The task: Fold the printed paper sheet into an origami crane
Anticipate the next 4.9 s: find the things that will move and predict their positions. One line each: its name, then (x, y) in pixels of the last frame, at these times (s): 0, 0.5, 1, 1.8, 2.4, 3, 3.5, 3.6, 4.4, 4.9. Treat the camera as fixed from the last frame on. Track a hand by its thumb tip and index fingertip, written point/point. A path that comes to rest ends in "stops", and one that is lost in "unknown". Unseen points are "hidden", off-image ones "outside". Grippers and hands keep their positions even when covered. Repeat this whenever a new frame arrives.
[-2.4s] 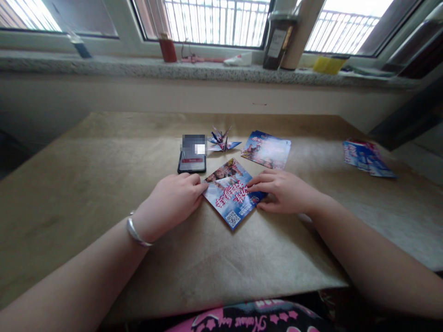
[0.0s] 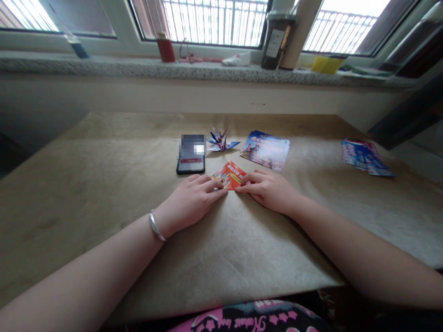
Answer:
left hand: (218, 197)/(228, 192) (213, 193)/(210, 193) (206, 187)/(205, 177) (215, 195)/(222, 194) (215, 203)/(216, 208) (214, 205)/(219, 203) (228, 211)/(222, 207) (227, 205)/(219, 209) (217, 193)/(210, 197) (215, 192)/(210, 194)
right hand: (246, 191)/(235, 192) (250, 188)/(248, 189) (252, 186)/(246, 174) (254, 192)/(253, 195) (251, 199)/(249, 203) (248, 198)/(247, 203) (248, 196)/(247, 198) (248, 196)/(247, 199) (247, 195)/(239, 195) (245, 195)/(238, 195)

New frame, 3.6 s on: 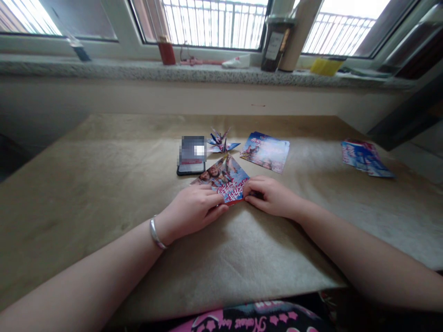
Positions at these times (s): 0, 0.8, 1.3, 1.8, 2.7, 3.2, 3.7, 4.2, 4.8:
left hand: (227, 207)/(219, 211) (217, 195)/(210, 199) (215, 194)/(210, 196) (215, 194)/(217, 195) (215, 204)/(220, 193) (216, 203)/(218, 194) (218, 206)/(218, 194) (220, 208)/(225, 191) (226, 213)/(225, 191)
right hand: (248, 198)/(246, 201) (247, 197)/(239, 197) (244, 197)/(238, 197) (247, 195)/(238, 197) (245, 193)/(239, 193) (244, 192)/(237, 192) (244, 192)/(237, 193) (245, 191)/(243, 191) (249, 190)/(248, 193)

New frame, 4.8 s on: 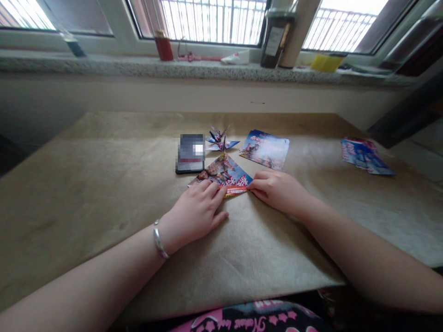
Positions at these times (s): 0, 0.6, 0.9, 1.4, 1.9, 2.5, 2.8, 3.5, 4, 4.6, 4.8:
left hand: (228, 213)/(227, 190) (227, 213)/(228, 190) (228, 213)/(229, 190) (228, 215)/(231, 195) (228, 215)/(233, 196) (227, 215)/(236, 196) (228, 214)/(235, 197) stops
right hand: (251, 189)/(250, 191) (252, 189)/(250, 191) (250, 190)/(245, 192) (247, 192)/(241, 194) (247, 195)/(239, 197) (245, 197)/(235, 197) (243, 197)/(238, 197) (249, 193)/(248, 199) (253, 191)/(251, 196) (262, 188)/(260, 192) (263, 187)/(262, 192)

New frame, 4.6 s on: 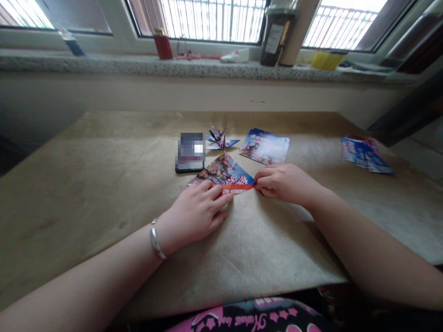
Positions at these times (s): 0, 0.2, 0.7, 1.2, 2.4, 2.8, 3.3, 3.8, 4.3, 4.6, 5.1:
left hand: (226, 213)/(233, 197) (226, 213)/(233, 197) (226, 214)/(232, 198) (225, 213)/(232, 197) (228, 209)/(236, 195) (227, 207)/(230, 202) (224, 206)/(224, 204) (219, 204)/(221, 204) (216, 209)/(213, 214) (214, 209)/(213, 217) (221, 211)/(233, 201)
right hand: (262, 187)/(260, 191) (263, 186)/(262, 191) (268, 184)/(266, 191) (270, 184)/(268, 189) (240, 196)/(235, 199) (242, 197)/(238, 199) (242, 197)/(239, 199) (243, 197)/(239, 199) (244, 198)/(241, 199) (245, 198)/(242, 200) (242, 201)/(229, 198)

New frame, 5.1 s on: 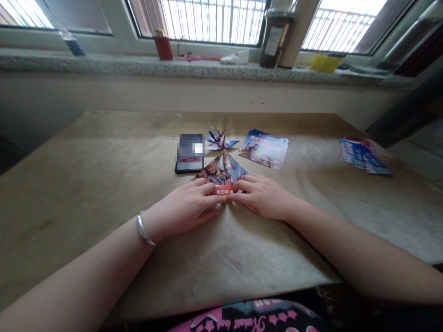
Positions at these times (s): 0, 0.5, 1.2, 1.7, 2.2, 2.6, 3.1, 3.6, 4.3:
colorful printed paper sheet: (223, 177) (224, 179) (227, 180) (226, 178) (237, 186) (243, 197) (231, 195) (227, 192) (233, 185)
left hand: (217, 211)/(229, 201) (216, 206)/(218, 210) (213, 206)/(212, 212) (217, 202)/(220, 198) (221, 206)/(233, 202) (215, 202)/(229, 205) (209, 193)/(215, 192) (218, 204)/(220, 182) (220, 210)/(230, 189)
right hand: (238, 201)/(225, 198) (244, 197)/(235, 199) (266, 186)/(259, 193) (269, 181)/(264, 188) (258, 181)/(245, 181) (255, 185)/(245, 185) (250, 195)/(243, 190) (249, 202)/(246, 203) (247, 202)/(246, 205)

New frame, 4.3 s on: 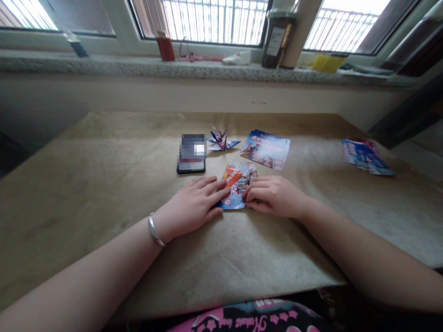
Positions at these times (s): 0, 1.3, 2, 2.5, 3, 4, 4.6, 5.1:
left hand: (223, 210)/(233, 190) (224, 207)/(236, 198) (224, 211)/(235, 194) (223, 211)/(233, 195) (224, 210)/(234, 196) (220, 206)/(229, 200) stops
right hand: (250, 202)/(249, 205) (245, 187)/(249, 189) (251, 183)/(249, 182) (251, 183)/(249, 182) (250, 180)/(246, 183) (243, 194)/(234, 191) (244, 192)/(235, 190) (240, 198)/(228, 198)

